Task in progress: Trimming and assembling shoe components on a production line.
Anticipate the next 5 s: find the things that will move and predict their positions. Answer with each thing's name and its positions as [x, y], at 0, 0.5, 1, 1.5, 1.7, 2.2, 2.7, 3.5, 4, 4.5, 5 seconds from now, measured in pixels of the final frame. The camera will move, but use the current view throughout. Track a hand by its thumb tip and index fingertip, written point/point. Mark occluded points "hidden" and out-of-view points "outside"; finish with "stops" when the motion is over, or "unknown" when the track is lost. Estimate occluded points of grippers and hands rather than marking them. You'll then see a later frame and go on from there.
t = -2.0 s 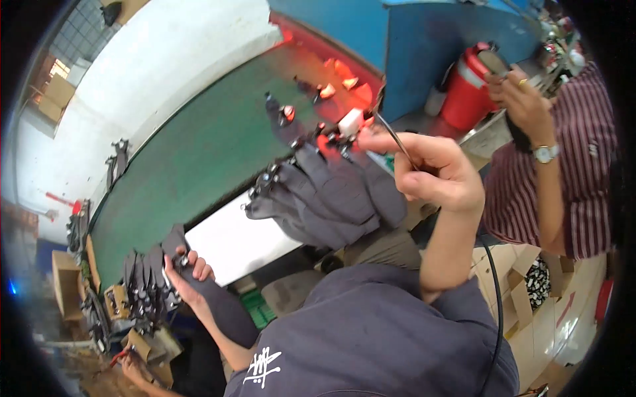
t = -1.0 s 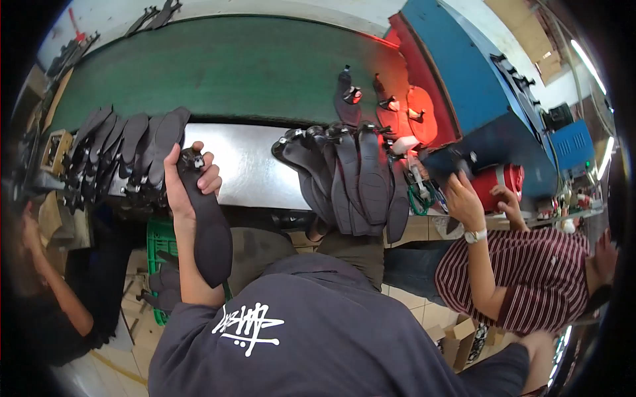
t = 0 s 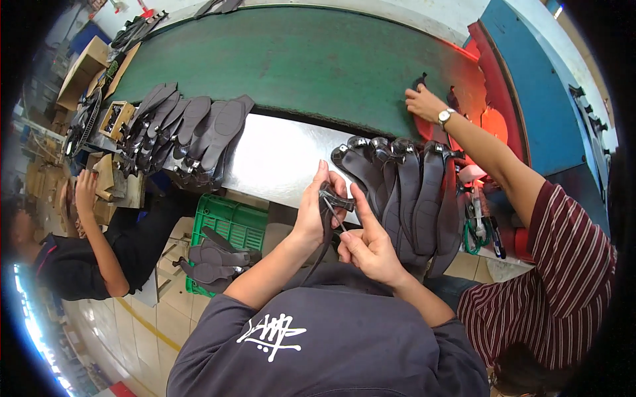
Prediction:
black heeled shoe sole: [324, 233] [342, 243] [339, 244] [339, 246] [340, 239] [370, 247] [386, 201] hidden [606, 156] [590, 139] [571, 133]
thin metal trimming tool: [344, 228] [351, 232] [356, 227] [352, 229] [373, 216] hidden hidden hidden [559, 200] [600, 151] [592, 192]
left hand: [317, 164]/[337, 191] [324, 183]/[343, 205] [322, 183]/[338, 204] [319, 185]/[336, 204] [329, 181]/[342, 202] [364, 176]/[396, 195] [366, 177]/[368, 185] [346, 184]/[353, 186] [322, 184]/[328, 189] [319, 184]/[325, 188] [335, 138]/[361, 146]
right hand: [345, 238]/[352, 189] [352, 236]/[356, 203] [354, 230]/[352, 201] [355, 233]/[348, 207] [369, 221]/[357, 202] [389, 226]/[397, 214] [414, 218]/[438, 186] unknown

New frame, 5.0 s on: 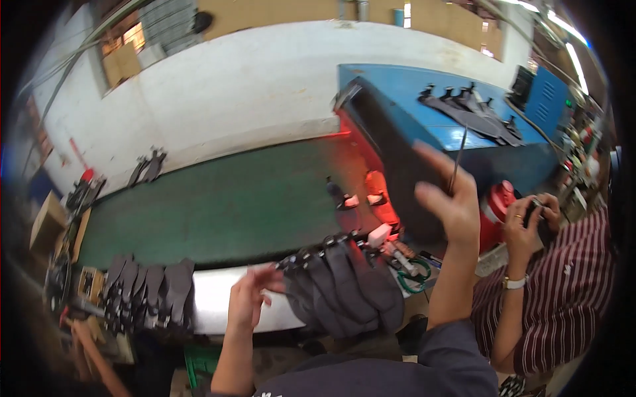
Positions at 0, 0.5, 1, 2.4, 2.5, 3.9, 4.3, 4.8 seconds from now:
black heeled shoe sole: [393, 159] [299, 276] [305, 291] [326, 270] [325, 267] [300, 282] [302, 260] [351, 254]
thin metal trimming tool: [455, 171] [345, 261] [297, 302] [298, 279] [299, 274] [342, 276] [370, 278] [398, 279]
left hand: [247, 270]/[271, 267] [247, 248]/[257, 256] [252, 270]/[268, 286] [272, 266]/[285, 257] [273, 265]/[284, 251] [261, 246]/[295, 255] [239, 240]/[255, 235] [299, 268]/[307, 257]
right hand: [420, 190]/[422, 148] [340, 275]/[336, 244] [303, 309]/[292, 283] [302, 289]/[285, 266] [302, 285]/[286, 262] [334, 260]/[319, 255] [347, 282]/[335, 259] [409, 239]/[393, 238]

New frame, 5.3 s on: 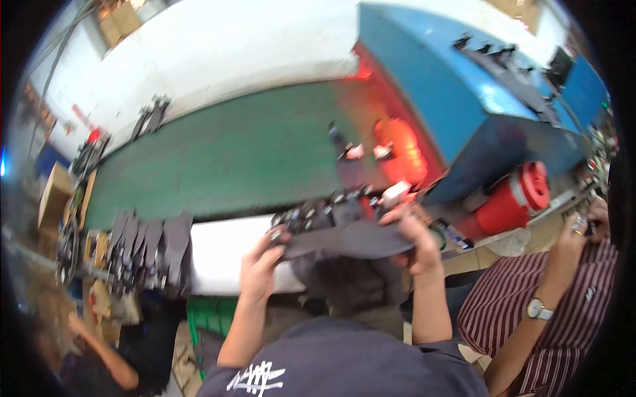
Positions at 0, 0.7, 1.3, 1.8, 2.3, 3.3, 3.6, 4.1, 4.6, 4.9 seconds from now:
black heeled shoe sole: [343, 241] [510, 91] stops
black heeled shoe sole: hidden [293, 259] [293, 259] [244, 266] [231, 283] [249, 302] [245, 300] [230, 299] [202, 297] [222, 293]
thin metal trimming tool: hidden hidden [364, 236] [301, 287] [283, 298] [246, 316] [249, 317] [243, 289] [230, 297] [231, 305]
left hand: [279, 251]/[280, 228] [228, 260]/[232, 254] [266, 247]/[254, 231] [216, 267]/[203, 247] [190, 285]/[214, 279] [193, 286]/[213, 294] [190, 284]/[215, 299] [189, 291]/[213, 299] [155, 309]/[185, 298] [167, 298]/[196, 291]
right hand: [406, 220]/[388, 223] [531, 117]/[548, 112] [368, 249]/[359, 233] [305, 295]/[301, 253] [276, 295]/[255, 260] [252, 318]/[234, 281] [251, 322]/[238, 295] [243, 294]/[232, 292] [237, 304]/[234, 303] [234, 307]/[239, 306]

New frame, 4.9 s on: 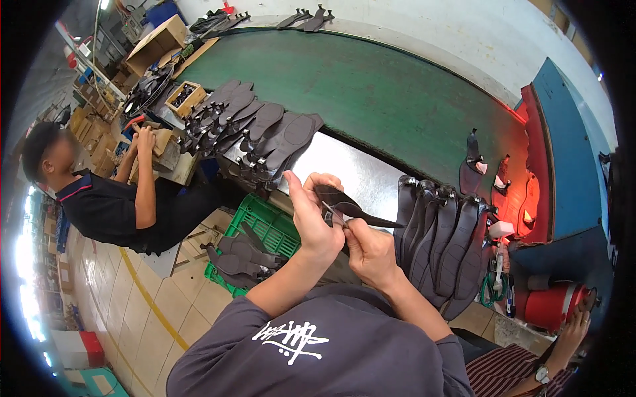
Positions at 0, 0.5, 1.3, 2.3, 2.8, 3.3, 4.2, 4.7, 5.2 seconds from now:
black heeled shoe sole: [354, 209] [336, 234] [356, 183] [344, 193] [349, 192] [342, 173] [358, 173] stops
thin metal trimming tool: [345, 225] hidden hidden hidden hidden hidden [428, 251] stops
small applicator with white block end: [499, 249] [499, 249] [519, 254] [394, 238] [375, 237] [396, 241] [383, 231] stops
left hand: [281, 177]/[325, 189] [293, 145]/[312, 178] [344, 177]/[347, 161] [338, 195]/[351, 206] [343, 189]/[352, 199] [328, 177]/[342, 180] [355, 184]/[360, 196] stops
right hand: [347, 229]/[353, 232] [480, 255]/[472, 257] [509, 269]/[514, 266] [397, 253]/[404, 229] [384, 253]/[383, 236] [405, 256]/[403, 236] [404, 248]/[399, 233] stops

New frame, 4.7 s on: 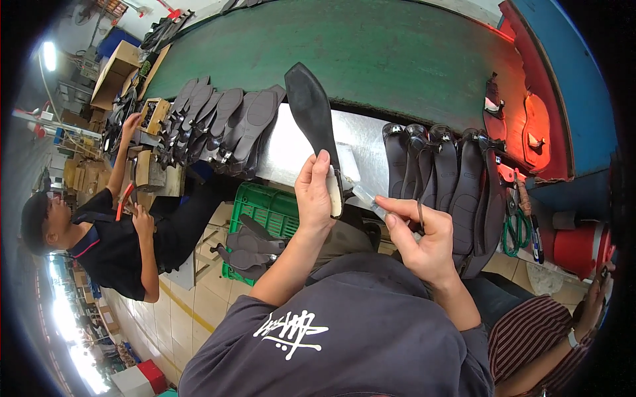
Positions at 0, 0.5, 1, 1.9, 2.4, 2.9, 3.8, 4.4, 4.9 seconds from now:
black heeled shoe sole: [320, 137] [321, 136] [320, 138] [335, 152] [334, 151] [335, 149] [339, 151] [324, 153] [341, 159]
thin metal trimming tool: [420, 216] [421, 218] [417, 225] [400, 252] [397, 255] [398, 257] [401, 260] [423, 250] hidden
small applicator with white block end: [368, 199] [368, 198] [366, 200] [359, 209] [357, 211] [360, 213] [368, 220] [387, 216] [382, 208]
left hand: [319, 154]/[328, 160] [321, 155]/[330, 161] [316, 153]/[334, 155] [325, 147]/[338, 158] [319, 152]/[340, 156] [323, 150]/[332, 160] [331, 153]/[343, 162] [310, 152]/[325, 167] [322, 162]/[347, 162]
right hand: [394, 217]/[384, 198] [394, 218]/[386, 199] [391, 223]/[382, 204] [388, 235]/[376, 219] [387, 236]/[374, 221] [390, 236]/[378, 223] [402, 242]/[388, 229] [418, 236]/[407, 223] [408, 230]/[398, 211]

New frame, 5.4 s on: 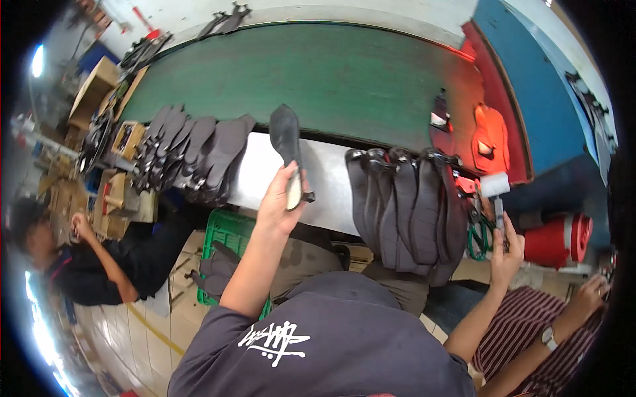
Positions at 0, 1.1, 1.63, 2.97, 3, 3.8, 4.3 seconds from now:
black heeled shoe sole: [289, 155] [311, 200] [327, 183] [345, 187] [357, 183] hidden hidden
thin metal trimming tool: hidden hidden [378, 155] hidden hidden [474, 165] [461, 175]
small applicator with white block end: [499, 211] [485, 209] stops
left hand: [291, 164]/[293, 168] [326, 201]/[336, 214] [325, 190]/[324, 163] [321, 157]/[325, 147] [330, 156]/[335, 144] [338, 200]/[345, 197] [384, 204]/[389, 199]
right hand: [500, 233]/[507, 217] [340, 199]/[349, 178] [365, 165]/[370, 145] [370, 222]/[374, 192] [380, 218]/[383, 189] [465, 178]/[471, 167] [446, 191]/[457, 179]

